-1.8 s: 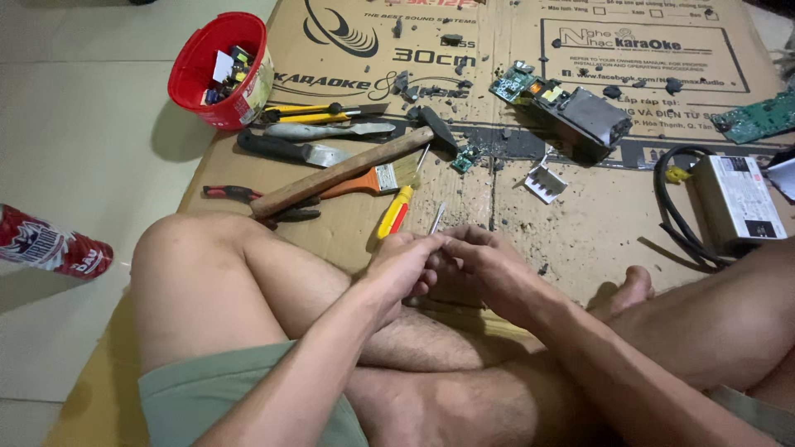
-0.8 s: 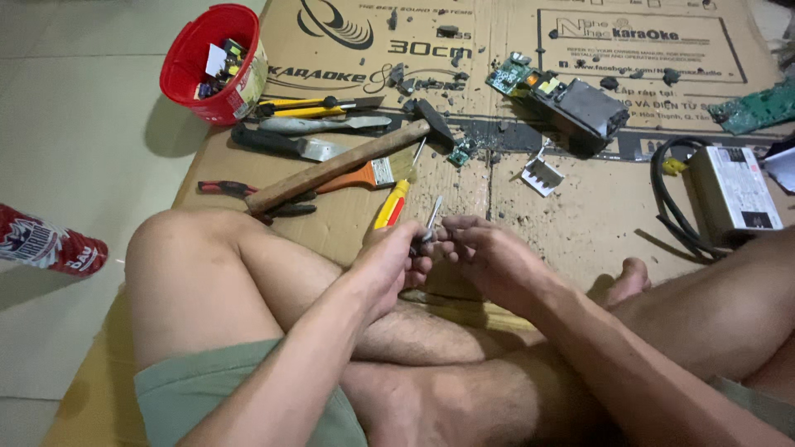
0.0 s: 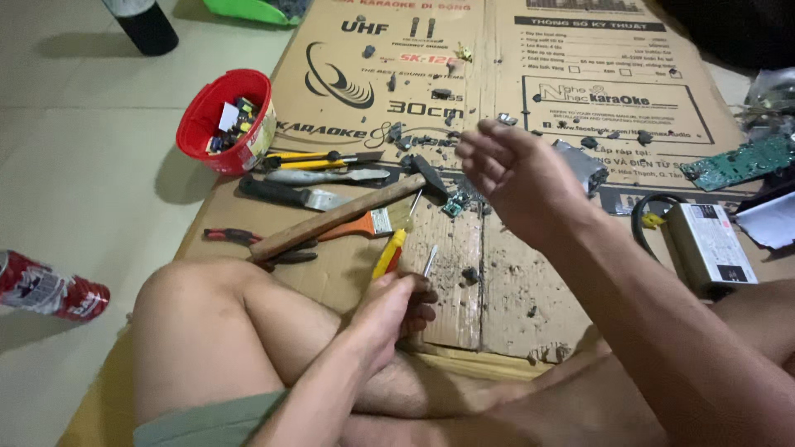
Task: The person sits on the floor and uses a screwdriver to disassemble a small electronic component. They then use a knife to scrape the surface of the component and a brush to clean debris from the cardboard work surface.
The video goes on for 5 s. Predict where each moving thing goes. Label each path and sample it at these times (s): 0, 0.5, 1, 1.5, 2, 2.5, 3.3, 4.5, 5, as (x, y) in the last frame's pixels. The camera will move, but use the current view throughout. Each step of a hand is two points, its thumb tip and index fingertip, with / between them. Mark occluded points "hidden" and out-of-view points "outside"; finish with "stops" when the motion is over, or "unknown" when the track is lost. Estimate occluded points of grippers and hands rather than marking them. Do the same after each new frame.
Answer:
small black component with metal tab: hidden hidden hidden hidden (426, 277) (431, 282) (440, 301) stops
left hand: (421, 286)/(426, 283) (412, 274)/(415, 269) (310, 259)/(309, 247) (383, 263)/(385, 251) (425, 286)/(423, 273) (429, 289)/(427, 273) (435, 300)/(436, 292) stops
right hand: (497, 131)/(478, 124) (411, 269)/(419, 287) (314, 210)/(318, 213) (380, 223)/(376, 228) (427, 285)/(428, 272) (437, 282)/(434, 267) (447, 306)/(448, 317) (446, 304)/(452, 326) (446, 300)/(441, 317)

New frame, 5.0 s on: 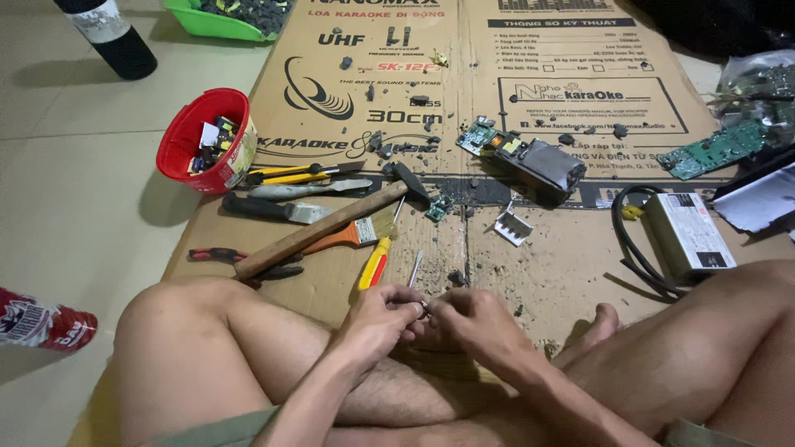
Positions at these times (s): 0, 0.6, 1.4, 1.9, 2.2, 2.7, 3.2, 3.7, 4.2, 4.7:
small black component with metal tab: (427, 308) (428, 312) (418, 304) hidden hidden hidden (398, 200) (437, 174) stops
small gray-coated electronic component: hidden hidden (441, 307) (428, 316) (432, 308) (439, 290) (447, 284) (438, 295) (431, 297) (430, 299)
left hand: (419, 308)/(425, 300) (417, 316)/(426, 305) (442, 322)/(433, 313) (422, 317)/(425, 315) (416, 299)/(419, 307) (419, 299)/(420, 304) (402, 243)/(392, 221) (433, 304)/(430, 298) (426, 299)/(423, 295) (430, 306)/(430, 304)
right hand: (432, 305)/(429, 322) (436, 305)/(436, 328) (440, 300)/(439, 317) (427, 306)/(439, 321) (427, 307)/(421, 321) (446, 291)/(439, 282) (449, 283)/(444, 275) (441, 286)/(435, 289) (433, 292)/(429, 290) (434, 296)/(435, 296)

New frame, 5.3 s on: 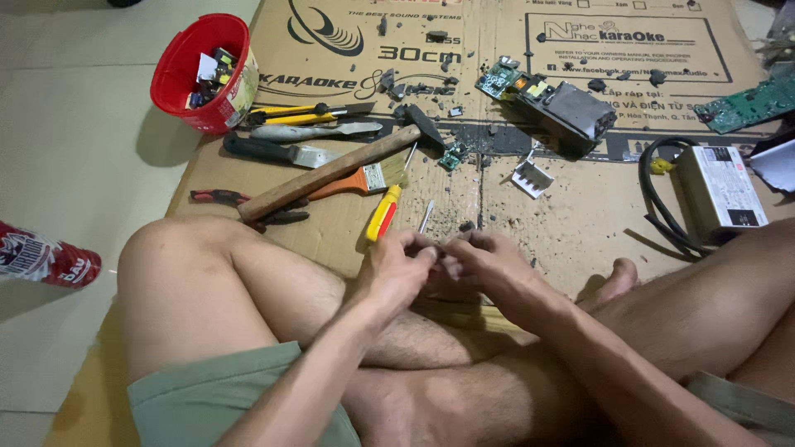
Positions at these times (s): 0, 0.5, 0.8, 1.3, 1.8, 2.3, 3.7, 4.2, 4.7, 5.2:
wooden-handled flathead screwdriver: (425, 221) (425, 221) (425, 221) (428, 222) (445, 243) (452, 241) (454, 234) (452, 238) stops
small gray-coated electronic component: (441, 252) (441, 257) (451, 252) (459, 239) stops
left hand: (438, 258)/(441, 256) (427, 251)/(431, 254) (429, 243)/(436, 260) (419, 253)/(413, 242) (441, 268)/(447, 269) (443, 270)/(450, 266) (449, 269)/(451, 265) (459, 268)/(458, 259) (445, 269)/(457, 269) (444, 267)/(454, 264)
right hand: (445, 243)/(444, 254) (439, 257)/(430, 272) (455, 255)/(451, 267) (458, 239)/(459, 251) (457, 237)/(470, 250) (456, 239)/(466, 249) stops

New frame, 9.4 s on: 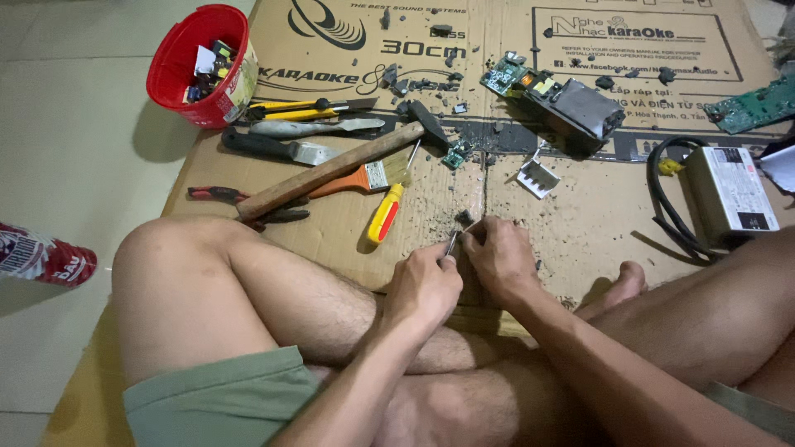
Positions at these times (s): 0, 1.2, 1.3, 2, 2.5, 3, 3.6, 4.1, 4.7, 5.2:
wooden-handled flathead screwdriver: (450, 247) (454, 245) (454, 245) (458, 242) (421, 239) stops
small gray-coated electronic component: (462, 235) (465, 237) (464, 236) (470, 234) hidden hidden hidden hidden hidden (444, 249)
left hand: (447, 260)/(458, 259) (443, 259)/(456, 262) (443, 263)/(458, 266) (444, 266)/(444, 262) (426, 268)/(433, 266) (425, 280)/(438, 271) (439, 278)/(444, 278) (431, 278)/(441, 274) (444, 267)/(442, 264) (443, 255)/(436, 244)
right hand: (468, 238)/(472, 239) (468, 239)/(472, 240) (465, 242)/(471, 242) (466, 250)/(475, 231) (441, 268)/(411, 264) (448, 268)/(450, 278) (463, 274)/(447, 279) (451, 277)/(458, 296) (450, 262)/(443, 277) (443, 247)/(435, 251)

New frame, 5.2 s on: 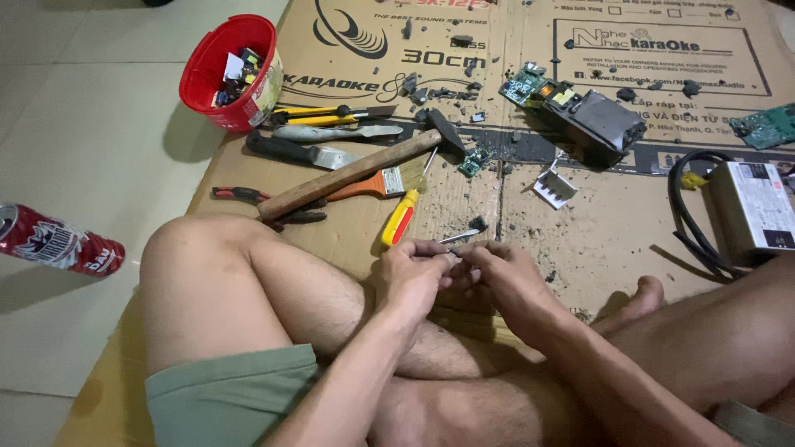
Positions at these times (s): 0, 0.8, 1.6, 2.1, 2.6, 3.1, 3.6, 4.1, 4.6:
wooden-handled flathead screwdriver: (452, 238) (448, 237) (440, 260) (442, 262) (447, 262) (447, 260) (446, 258) (447, 257) (452, 251)
small gray-coated electronic component: (456, 255) (472, 264) (454, 251) stops
left hand: (454, 261)/(448, 250) (432, 258)/(436, 236) (435, 281)/(441, 276) (432, 282)/(445, 282) (432, 287)/(442, 287) (429, 279)/(438, 290) (431, 279)/(440, 289) (435, 295)/(440, 289) (436, 283)/(447, 283)
right hand: (455, 252)/(446, 256) (468, 264)/(465, 271) (460, 256)/(460, 245) stops

